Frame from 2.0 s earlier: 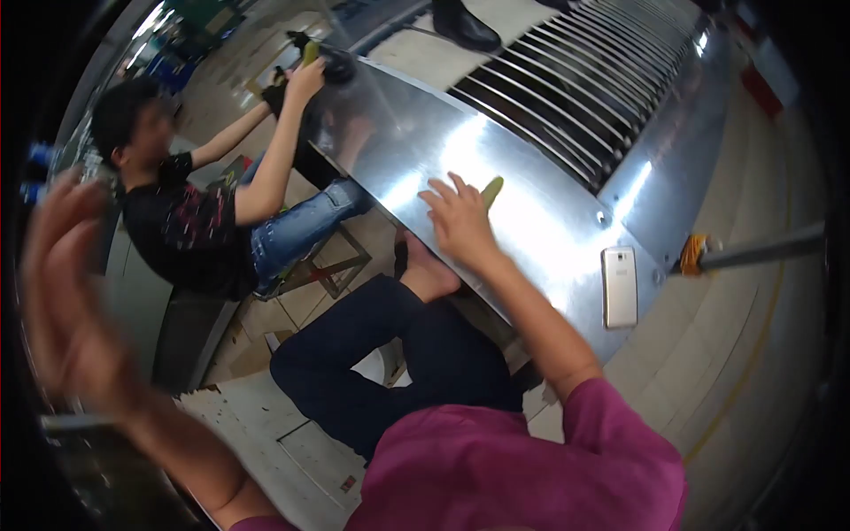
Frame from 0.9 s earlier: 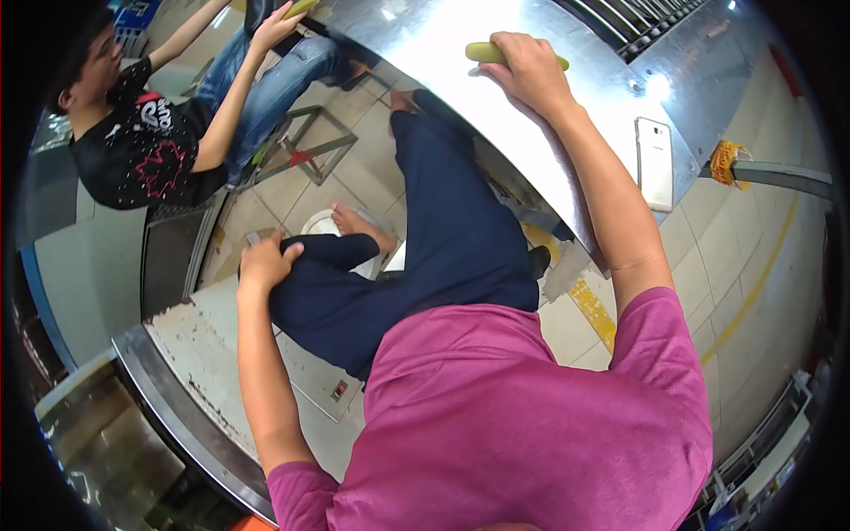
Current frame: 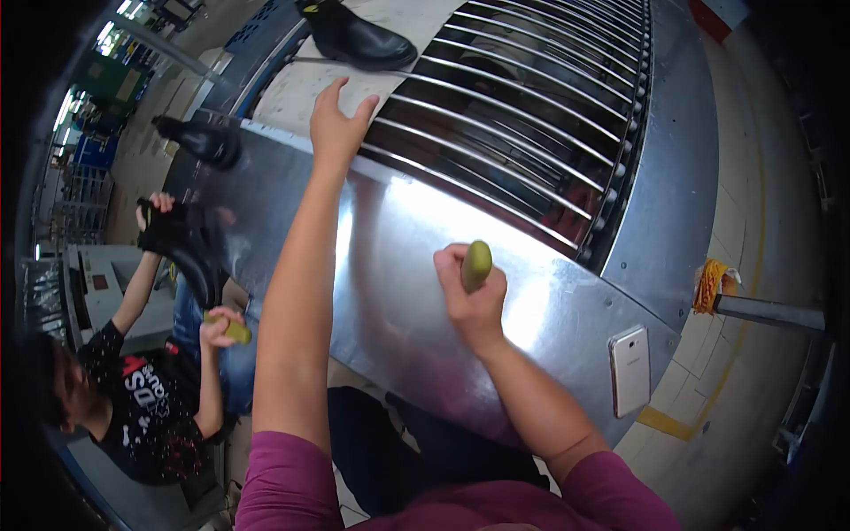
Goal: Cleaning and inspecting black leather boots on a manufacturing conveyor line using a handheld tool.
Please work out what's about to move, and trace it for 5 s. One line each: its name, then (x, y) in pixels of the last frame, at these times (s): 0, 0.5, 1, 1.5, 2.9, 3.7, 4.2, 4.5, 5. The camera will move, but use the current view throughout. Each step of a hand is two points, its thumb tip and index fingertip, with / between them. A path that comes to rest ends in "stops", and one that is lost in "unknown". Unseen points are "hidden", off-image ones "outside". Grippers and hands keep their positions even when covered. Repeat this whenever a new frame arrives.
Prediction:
olive-green stick tool: (475, 267) (453, 291) (455, 257) (447, 287) (457, 464) (533, 399) (522, 393) (508, 380) (473, 371)
black leather ankle boot: (356, 38) (353, 36) (257, 66) (258, 430) outside (410, 468) (407, 456) (419, 458) (412, 463)
left hand: (374, 96)/(344, 78) (414, 59)/(403, 34) (209, 66)/(213, 70) (226, 497)/(216, 449) outside/(411, 488) (421, 468)/(368, 459) (411, 468)/(366, 438) (425, 467)/(388, 440) (424, 470)/(393, 451)
right hand: (436, 260)/(443, 261) (426, 275)/(435, 267) (426, 257)/(429, 255) (420, 285)/(395, 250) (439, 468)/(429, 447) (537, 390)/(527, 374) (551, 370)/(514, 353) (502, 356)/(497, 317) (454, 340)/(454, 323)

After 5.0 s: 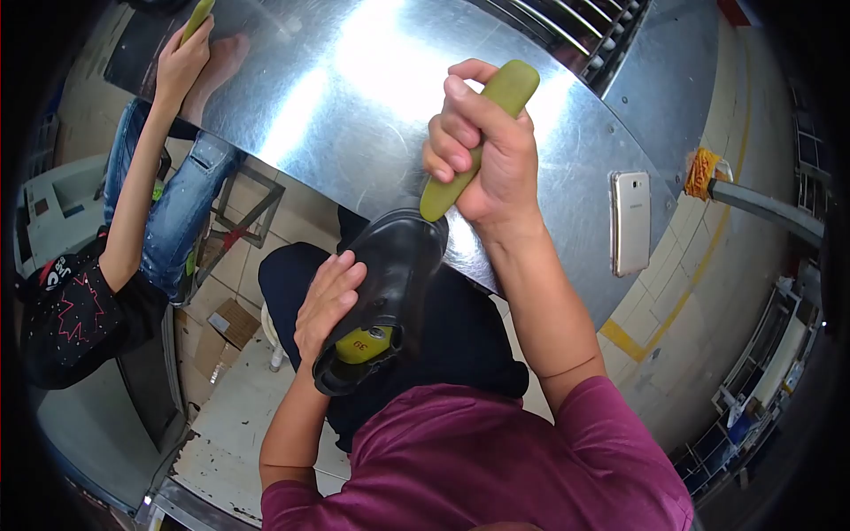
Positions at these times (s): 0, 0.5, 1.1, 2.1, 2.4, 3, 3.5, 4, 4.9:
olive-green stick tool: (478, 139) (483, 140) (515, 170) (593, 195) (514, 125) (300, 39) (213, 88) (483, 41) (548, 159)
black leather ankle boot: (381, 295) (367, 284) (362, 280) (405, 238) (390, 236) (387, 209) (375, 211) (383, 219) (349, 150)
left hand: (392, 329)/(350, 289) (388, 319)/(352, 262) (375, 316)/(343, 254) (393, 296)/(413, 268) (401, 300)/(415, 284) (418, 294)/(444, 295) (416, 293)/(439, 299) (411, 262)/(415, 226) (292, 216)/(248, 121)
right hand: (458, 81)/(454, 73) (465, 83)/(450, 95) (529, 115)/(498, 137) (591, 143)/(566, 169) (472, 69)/(472, 108) (246, 28)/(281, 42) (174, 86)/(202, 86) (411, 12)/(430, 20) (560, 113)/(551, 97)

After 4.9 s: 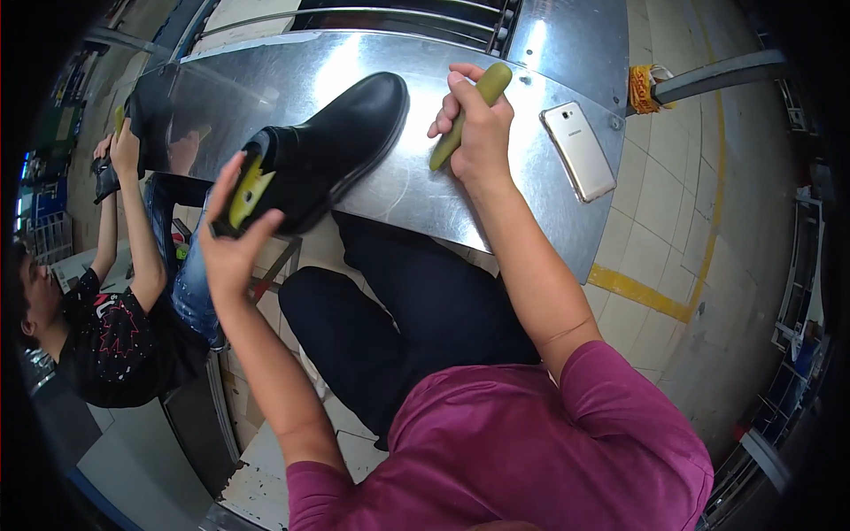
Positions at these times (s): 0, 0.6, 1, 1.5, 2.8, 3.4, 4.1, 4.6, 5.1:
olive-green stick tool: (469, 115) (453, 92) (456, 121) (439, 99) (397, 89) (396, 87) (389, 110) (314, 44) (322, 14)
left hand: (286, 211)/(244, 154) (412, 143)/(384, 84) (421, 169)/(393, 120) (417, 173)/(393, 123) (332, 149)/(265, 138) (262, 159)/(287, 124) (287, 145)/(289, 128) (295, 143)/(298, 134) (311, 127)/(310, 123)
right hand: (456, 76)/(454, 70) (455, 53)/(454, 59) (448, 81)/(449, 87) (413, 67)/(417, 73) (375, 59)/(376, 67) (366, 63)/(368, 68) (350, 73)/(362, 76) (278, 35)/(292, 34) (304, 2)/(309, 3)

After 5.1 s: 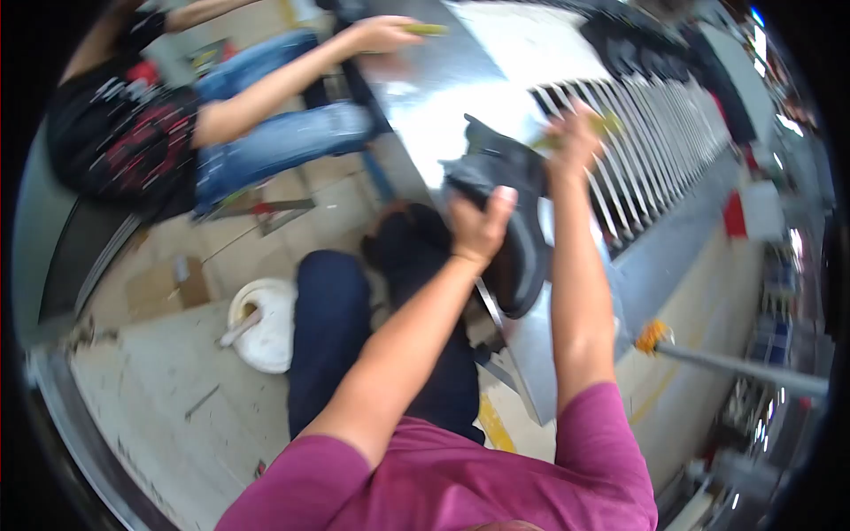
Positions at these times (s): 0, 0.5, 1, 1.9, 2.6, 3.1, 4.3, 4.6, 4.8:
olive-green stick tool: (579, 131) (560, 263) (381, 358) (374, 325) (363, 310) (326, 324) (333, 350) (353, 371) (359, 394)
black leather ankle boot: (505, 206) (487, 257) (292, 381) (266, 371) (273, 367) (262, 402) (283, 415) (288, 407) (285, 395)
left hand: (515, 194)/(507, 185) (474, 228)/(475, 203) (280, 436)/(269, 387) (258, 400)/(240, 359) (264, 400)/(242, 352) (261, 415)/(260, 394) (315, 452)/(324, 448) (280, 438)/(302, 434) (272, 444)/(255, 402)
right hand: (584, 113)/(583, 115) (566, 238)/(551, 226) (378, 321)/(352, 312) (362, 289)/(345, 292) (374, 261)/(344, 278) (303, 289)/(301, 307) (309, 361)/(313, 351) (330, 377)/(336, 374) (328, 395)/(333, 389)

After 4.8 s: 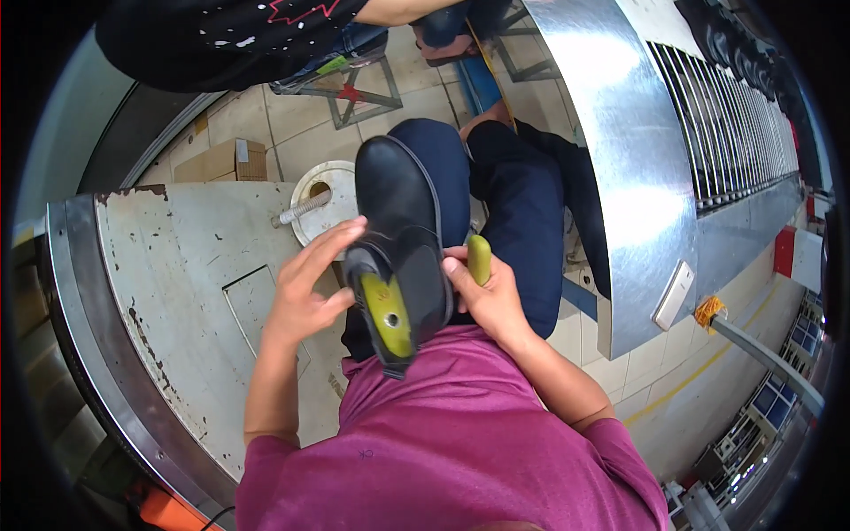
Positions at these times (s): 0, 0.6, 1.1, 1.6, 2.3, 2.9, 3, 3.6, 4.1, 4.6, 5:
olive-green stick tool: (478, 263) (462, 262) (488, 204) (494, 211) (496, 214) (491, 149) (479, 146) (416, 125) (372, 138) (524, 112) (588, 156)
black leather ankle boot: (398, 250) (342, 240) (370, 232) (387, 249) (392, 250) (339, 246) (338, 250) (325, 266) (310, 281) (262, 303) (71, 418)
left hand: (365, 311)/(372, 244) (332, 325)/(301, 277) (325, 318)/(281, 254) (315, 317)/(308, 275) (341, 325)/(319, 292) (268, 329)/(240, 250) (265, 335)/(240, 256) (269, 307)/(247, 282) (248, 327)/(251, 299) (271, 347)/(209, 287) unknown
right hand: (445, 259)/(447, 256) (431, 254)/(424, 249) (461, 192)/(447, 169) (471, 197)/(455, 174) (475, 197)/(459, 179) (486, 102)/(459, 108) (469, 97)/(447, 107) (378, 100)/(384, 112) (331, 141)/(338, 151) (504, 79)/(502, 79) (568, 135)/(562, 130)

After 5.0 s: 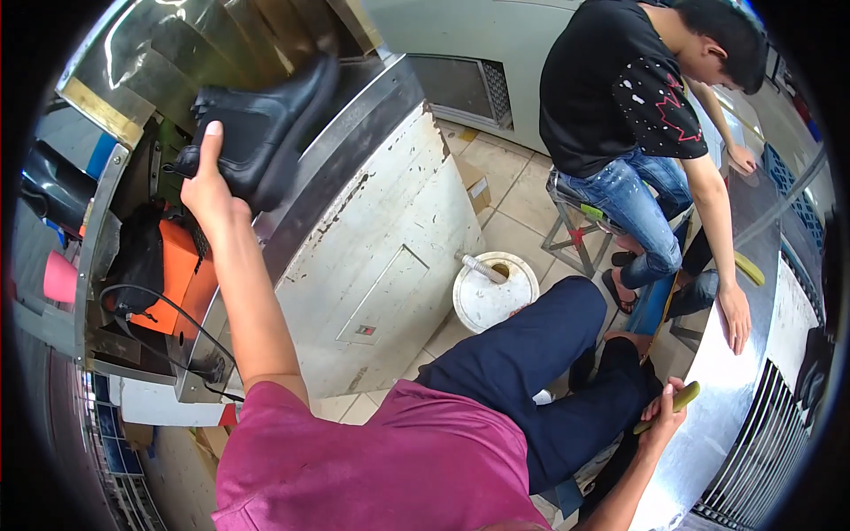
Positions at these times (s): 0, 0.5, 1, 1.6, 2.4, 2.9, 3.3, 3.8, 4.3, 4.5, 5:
olive-green stick tool: (668, 406) (644, 394) (641, 383) (678, 413) (640, 489) (640, 487) (641, 484) (639, 478) (676, 466) (681, 467) (677, 475)
black leather ankle boot: (256, 133) (224, 127) hidden hidden hidden hidden hidden hidden hidden hidden hidden
left hand: (224, 125)/(213, 127) (216, 113)/(200, 122) (233, 129)/(237, 139) (511, 245)/(509, 218) (577, 286)/(581, 265) (590, 298)/(601, 280) (586, 289)/(594, 270) (598, 289)/(605, 275) (589, 281)/(593, 270) (598, 279)/(603, 272) (606, 277)/(610, 269)
right hand: (670, 383)/(669, 379) (632, 387)/(636, 383) (629, 381)/(637, 376) (674, 395)/(678, 389) (647, 474)/(661, 474) (647, 474)/(657, 476) (646, 473)/(658, 475) (644, 471)/(657, 473) (674, 461)/(687, 464) (686, 450)/(702, 461) (688, 457)/(696, 466)

